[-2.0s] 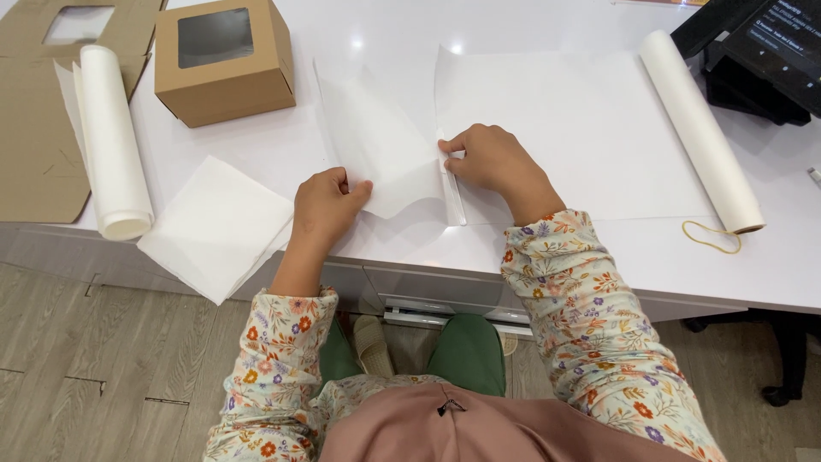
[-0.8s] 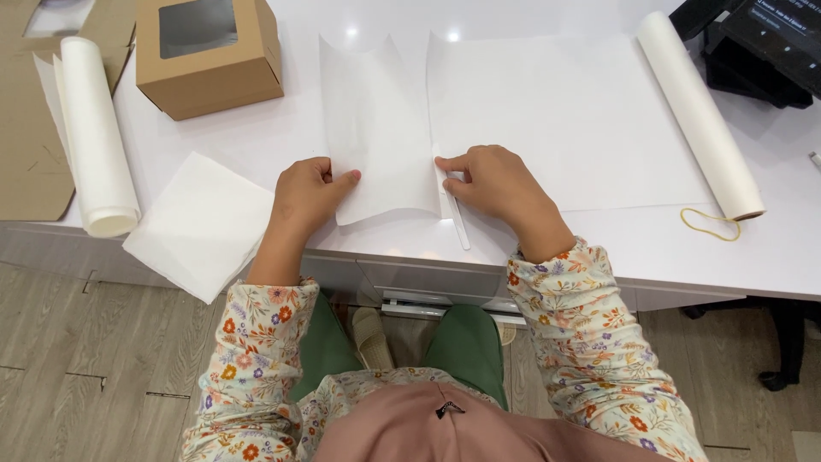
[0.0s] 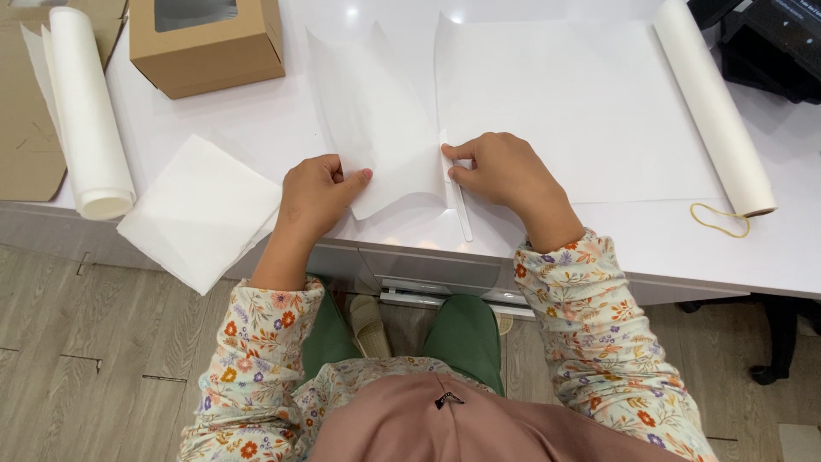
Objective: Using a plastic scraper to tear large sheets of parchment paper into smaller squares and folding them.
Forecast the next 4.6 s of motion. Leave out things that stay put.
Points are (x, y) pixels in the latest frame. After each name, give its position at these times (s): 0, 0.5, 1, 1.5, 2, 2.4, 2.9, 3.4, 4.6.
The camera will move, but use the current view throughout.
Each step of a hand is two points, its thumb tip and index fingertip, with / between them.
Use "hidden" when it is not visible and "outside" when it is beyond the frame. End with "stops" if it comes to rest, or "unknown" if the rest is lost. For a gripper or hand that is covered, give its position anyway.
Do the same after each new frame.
small white parchment sheet: (377, 123) (350, 138) (371, 129) (381, 125) (366, 141) (359, 135) (360, 142) (315, 200) (340, 281)
white plastic knife-shaped scraper: (455, 189) (456, 188) (462, 212) (460, 216) (457, 216) (458, 222) (463, 232) (469, 220) (475, 205)
left hand: (357, 176)/(347, 190) (370, 203)/(354, 225) (361, 186)/(327, 159) (356, 178)/(326, 151) (362, 205)/(330, 175) (354, 202)/(321, 172) (354, 202)/(321, 172) (333, 271)/(320, 249) (307, 292)/(313, 278)
right hand: (457, 172)/(451, 154) (457, 173)/(450, 154) (465, 198)/(455, 177) (459, 200)/(453, 179) (455, 197)/(453, 182) (461, 205)/(455, 185) (460, 211)/(455, 193) (465, 200)/(461, 183) (384, 337)/(388, 332)

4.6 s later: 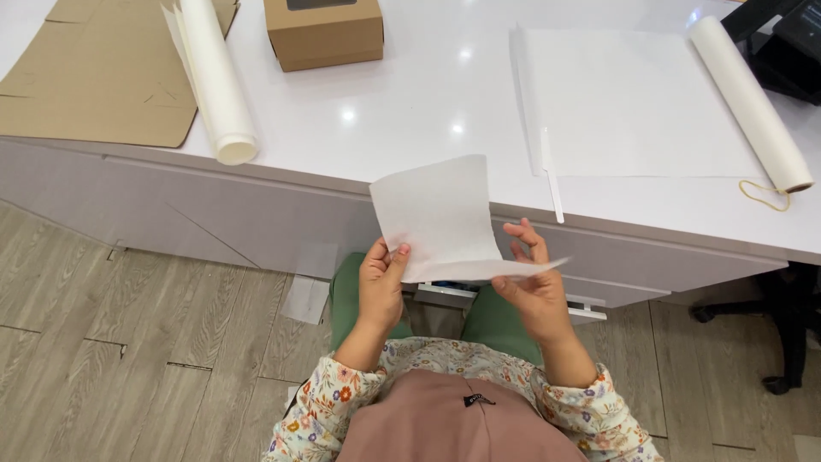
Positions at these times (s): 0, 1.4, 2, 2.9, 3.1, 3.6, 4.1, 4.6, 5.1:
small white parchment sheet: (443, 231) (445, 220) (420, 221) (408, 228) (403, 213) (419, 218) (423, 241) (436, 266) (440, 266)
left hand: (404, 245)/(407, 234) (407, 246)/(397, 237) (398, 256)/(395, 237) (374, 261)/(379, 261) (382, 258)/(379, 257) (397, 244)/(382, 238) (397, 254)/(385, 244) (409, 258)/(401, 231) (402, 258)/(395, 228)
right hand: (491, 275)/(494, 271) (485, 215)/(484, 212) (453, 260)/(453, 247) (452, 246)/(451, 237) (443, 254)/(440, 243) (461, 245)/(468, 261) (459, 240)/(463, 233) (458, 250)/(473, 243) (479, 272)/(492, 223)

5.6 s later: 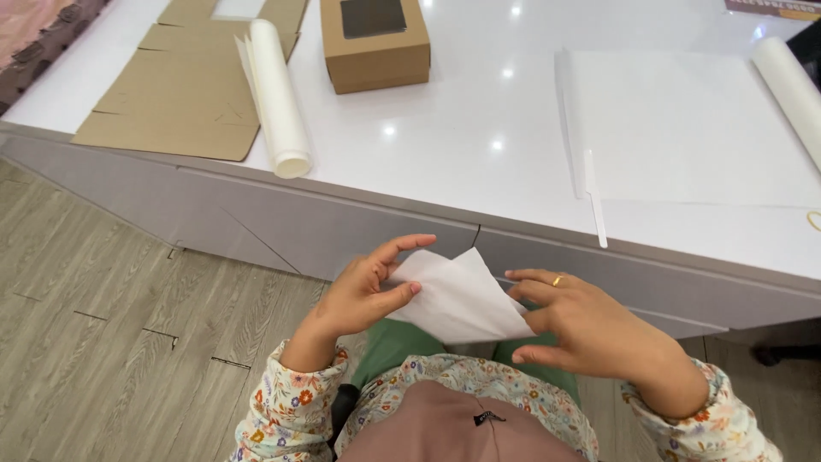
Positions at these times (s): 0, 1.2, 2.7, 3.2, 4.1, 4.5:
small white parchment sheet: (462, 298) (460, 281) (436, 284) (448, 263) (457, 286) (475, 320)
left hand: (417, 287)/(434, 241) (404, 273)/(387, 229) (376, 270)/(381, 221) (402, 259)/(384, 226) (408, 267)/(405, 258) (478, 276)/(479, 281)
right hand: (510, 361)/(535, 341) (462, 292)/(478, 275) (489, 308)/(488, 298) (482, 254)/(489, 250) (519, 242)/(516, 255) (476, 281)/(478, 289)

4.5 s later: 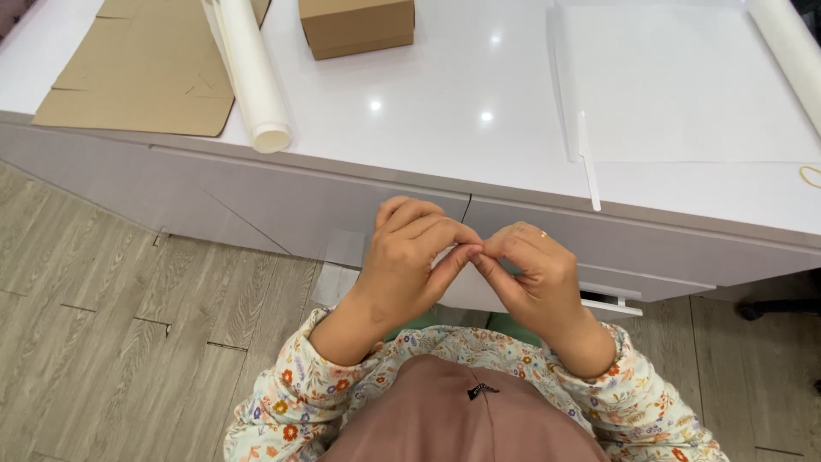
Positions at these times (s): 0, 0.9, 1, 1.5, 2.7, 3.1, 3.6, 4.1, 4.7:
small white parchment sheet: (472, 289) (485, 215) (486, 217) (483, 216) (468, 227) (475, 189) (453, 188) (469, 195) (471, 193)
left hand: (474, 243)/(475, 248) (429, 270)/(446, 245) (450, 258)/(449, 262) (440, 257)/(440, 267) (451, 210)/(399, 138) (455, 234)/(452, 237) (433, 220)/(439, 232) (453, 227)/(459, 238) (460, 254)/(459, 263)
right hand: (472, 250)/(474, 258) (559, 194)/(559, 208) (559, 196)/(560, 210) (552, 204)/(550, 215) (506, 217)/(505, 221) (535, 170)/(532, 184) (594, 178)/(606, 163) (470, 251)/(471, 258) (478, 242)/(481, 248)

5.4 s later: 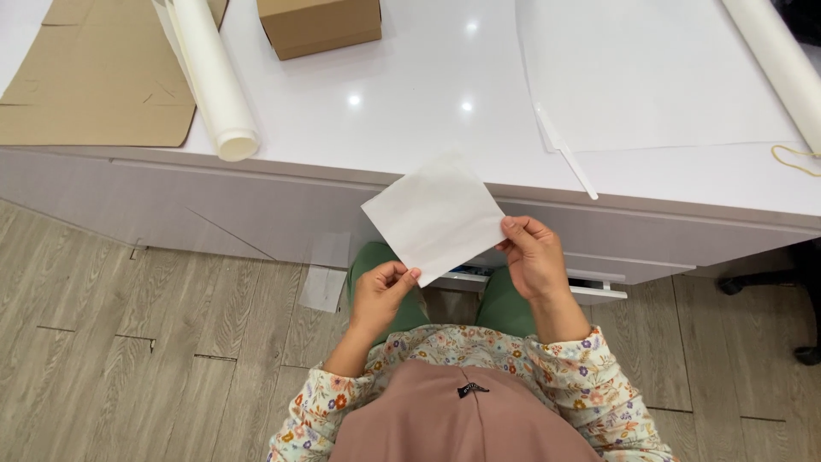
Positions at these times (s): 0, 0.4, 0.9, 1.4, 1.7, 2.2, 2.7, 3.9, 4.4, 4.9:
small white parchment sheet: (434, 218) (447, 226) (463, 227) (488, 267) (482, 290) (459, 276) (448, 226) (396, 214) (396, 215) (422, 219)
white plastic knife-shaped scraper: (566, 151) (566, 151) (566, 151) (566, 151) (566, 151) (566, 151) (566, 151) (538, 197) (495, 213) (493, 227)
left hand: (417, 272)/(415, 279) (418, 281)/(411, 286) (425, 276)/(418, 270) (486, 271)/(488, 266) (470, 274)/(467, 274) (358, 223)/(368, 226) (434, 249)/(433, 240) (386, 228)/(387, 223) (385, 230)/(386, 223) (413, 259)/(409, 250)
right hand: (505, 219)/(504, 226) (507, 248)/(509, 249) (520, 252)/(521, 264) (497, 275)/(497, 278) (494, 282)/(493, 288) (533, 258)/(530, 261) (535, 208)/(535, 207) (556, 229)/(556, 224) (525, 235)/(514, 216) (501, 238)/(492, 239)

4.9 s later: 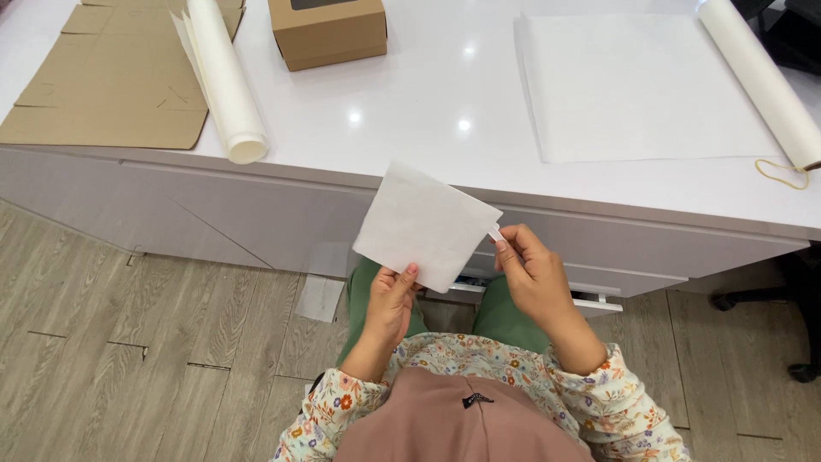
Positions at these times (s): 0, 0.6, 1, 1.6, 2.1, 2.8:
small white parchment sheet: (423, 226) (407, 228) (383, 233) (373, 227) (380, 247) (337, 176)
white plastic knife-shaped scraper: (493, 232) (496, 247) (489, 258) (479, 274) (479, 275) (566, 134)
left hand: (414, 264)/(411, 256) (388, 265)/(390, 250) (346, 251)/(345, 229) (327, 247)/(318, 224) (329, 260)/(326, 243) (291, 184)/(301, 186)
right hand: (501, 243)/(492, 244) (499, 249)/(485, 255) (476, 266)/(461, 278) (478, 279)/(463, 291) (486, 283)/(473, 305) (582, 146)/(579, 133)

